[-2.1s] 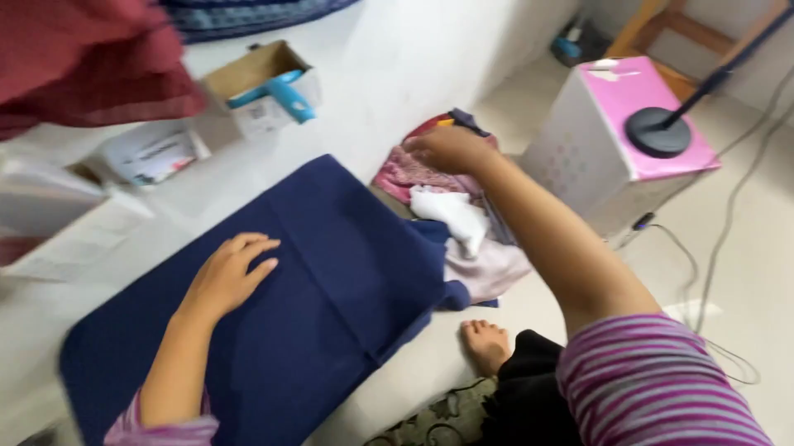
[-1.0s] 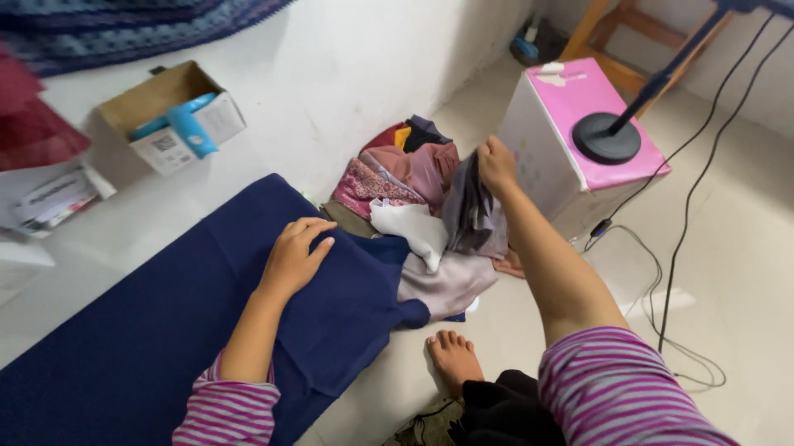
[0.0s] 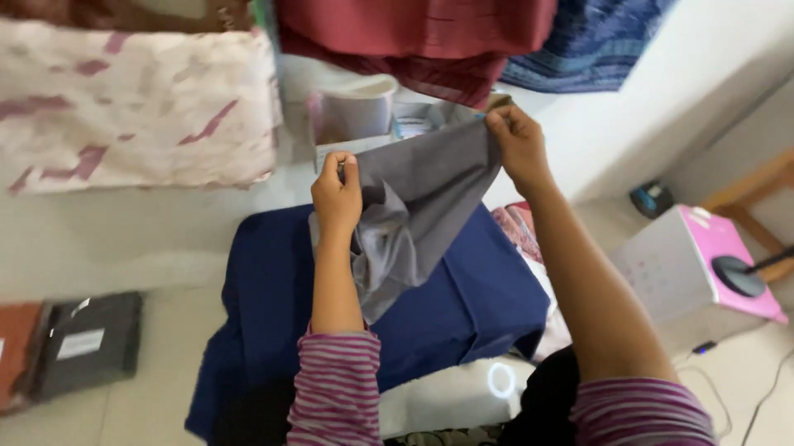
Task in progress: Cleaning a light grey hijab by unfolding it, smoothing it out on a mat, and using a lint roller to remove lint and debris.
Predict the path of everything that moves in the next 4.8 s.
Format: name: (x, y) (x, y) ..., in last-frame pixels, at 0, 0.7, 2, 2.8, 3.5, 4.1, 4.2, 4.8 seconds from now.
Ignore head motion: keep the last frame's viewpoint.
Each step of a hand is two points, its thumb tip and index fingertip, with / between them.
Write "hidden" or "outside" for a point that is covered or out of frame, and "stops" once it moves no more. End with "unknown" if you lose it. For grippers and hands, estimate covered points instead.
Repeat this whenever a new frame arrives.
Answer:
light grey floral hijab: (403, 211) (352, 266) (339, 268) (344, 262) (351, 263) (350, 263) (344, 265) (368, 238)
left hand: (349, 160)/(354, 161) (307, 248)/(296, 236) (309, 345)/(279, 326) outside outside (330, 283)/(328, 273) (311, 326)/(324, 286) (342, 221)/(345, 217)
right hand: (492, 115)/(489, 122) (413, 269)/(404, 259) (390, 266)/(387, 270) (380, 267)/(371, 257) outside (369, 293)/(366, 294) (372, 268)/(372, 275) (387, 225)/(368, 202)

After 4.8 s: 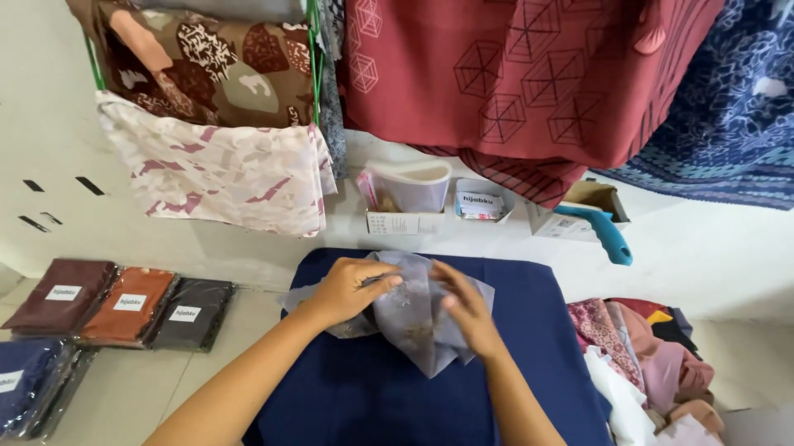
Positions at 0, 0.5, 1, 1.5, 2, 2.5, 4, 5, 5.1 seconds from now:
light grey floral hijab: (409, 310) (443, 297) (471, 252) (482, 242) (487, 224) (490, 241) (448, 301) stops
left hand: (396, 279)/(401, 276) (409, 298)/(405, 294) (367, 237)/(376, 228) (339, 194)/(349, 193) (300, 162)/(308, 155) (327, 207)/(333, 172) (343, 260)/(347, 262) stops
right hand: (441, 297)/(434, 263) (498, 229)/(488, 226) (655, 129)/(638, 135) (739, 62)/(725, 59) (791, 26)/(776, 39) outside/(792, 66) (375, 301)/(383, 282) (374, 312)/(371, 310) (382, 328)/(373, 318)

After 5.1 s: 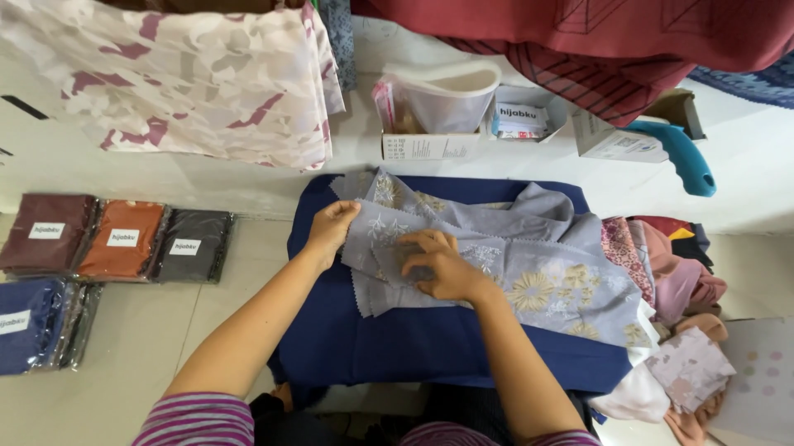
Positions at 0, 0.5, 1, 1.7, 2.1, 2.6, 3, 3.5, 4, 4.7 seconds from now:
light grey floral hijab: (490, 258) (491, 263) (498, 265) (513, 267) (472, 248) (565, 233) (616, 160) (721, 110) (690, 79) (486, 346)
left hand: (358, 207)/(359, 208) (366, 208)/(368, 208) (391, 214)/(393, 210) (386, 209)/(384, 207) (290, 156)/(292, 153) (251, 20)/(249, 5) outside unknown
right hand: (414, 286)/(405, 276) (402, 252)/(399, 248) (404, 213)/(404, 217) (423, 244)/(436, 241) (613, 297)/(624, 280) outside outside unknown

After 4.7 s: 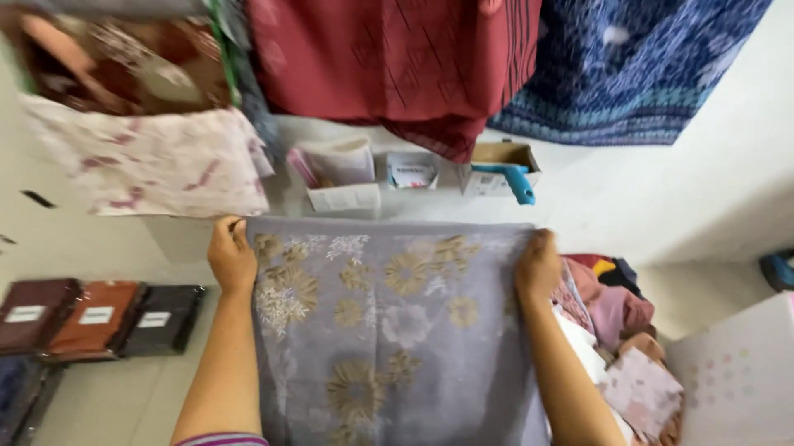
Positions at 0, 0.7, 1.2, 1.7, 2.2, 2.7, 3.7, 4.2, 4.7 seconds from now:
light grey floral hijab: (391, 328) (385, 320) (382, 319) (382, 328) (395, 331) (386, 314) (386, 290) (370, 309) (332, 279)
left hand: (243, 219)/(239, 220) (279, 243)/(276, 245) (282, 237)/(277, 239) (272, 284)/(250, 286) (246, 428)/outside (233, 300)/(243, 302) (276, 294)/(287, 296) (204, 345)/(232, 306) (152, 230)/(164, 207)
right hand: (539, 234)/(537, 234) (490, 240)/(493, 245) (491, 232)/(493, 234) (501, 291)/(518, 288) (539, 442)/(540, 441) (555, 282)/(545, 278) (419, 342)/(416, 315) (387, 435)/(381, 364) (468, 302)/(461, 289)

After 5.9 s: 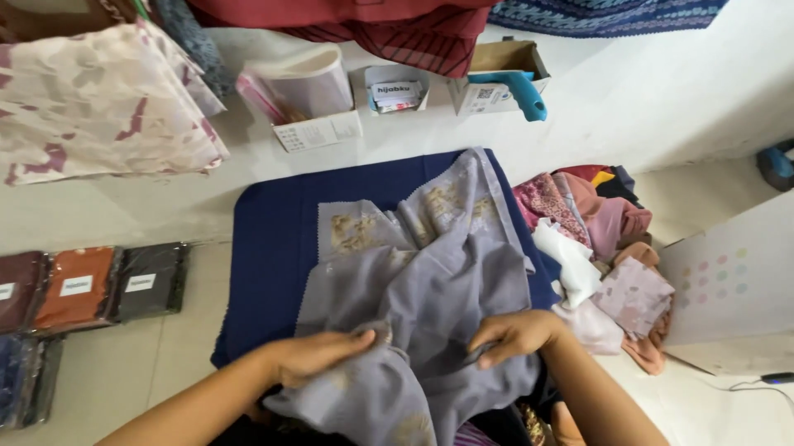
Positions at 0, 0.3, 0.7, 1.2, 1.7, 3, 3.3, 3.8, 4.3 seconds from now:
light grey floral hijab: (416, 304) (414, 302) (406, 290) (410, 275) (409, 293) (441, 304) (447, 303) (514, 299) (430, 268)
left hand: (362, 339)/(375, 354) (352, 304)/(358, 309) (321, 226)/(305, 218) (326, 222)/(319, 222) (329, 267)/(329, 260) (386, 250)/(382, 252) (376, 243)/(377, 244) (355, 296)/(367, 286) (169, 192)/(161, 184)
right hand: (484, 365)/(497, 361) (494, 250)/(482, 251) (465, 164)/(484, 170) (520, 144)/(521, 145) (581, 176)/(575, 176) (594, 193)/(586, 189) (657, 206)/(644, 207) outside (726, 128)/(711, 125)

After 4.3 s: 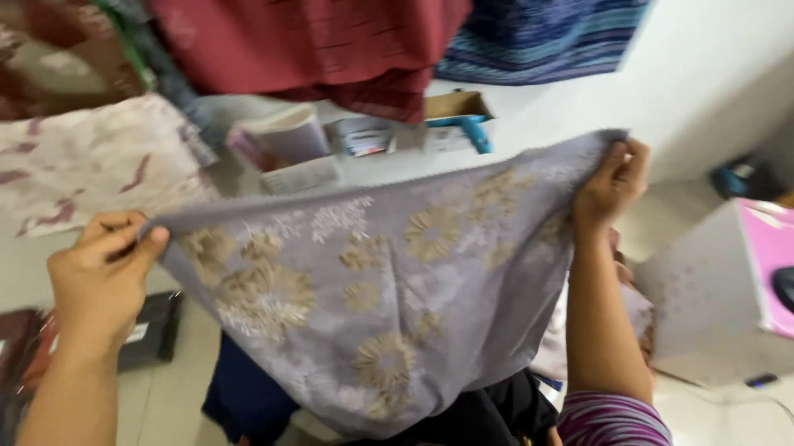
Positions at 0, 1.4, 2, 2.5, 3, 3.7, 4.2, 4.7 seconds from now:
light grey floral hijab: (397, 285) (391, 327) (402, 327) (346, 275) (355, 287) (350, 277) (371, 270) (377, 287)
left hand: (158, 239)/(151, 233) (294, 334)/(286, 343) (371, 429)/(376, 440) (202, 229)/(194, 220) (245, 215)/(241, 219) (223, 191)/(236, 190) (228, 196)/(237, 191) (224, 222)/(223, 225)
right hand: (624, 148)/(613, 147) (477, 202)/(478, 203) (512, 201)/(505, 207) (496, 176)/(497, 177) (311, 334)/(291, 326) (399, 283)/(392, 274) (291, 366)/(299, 366) (355, 403)/(319, 407)

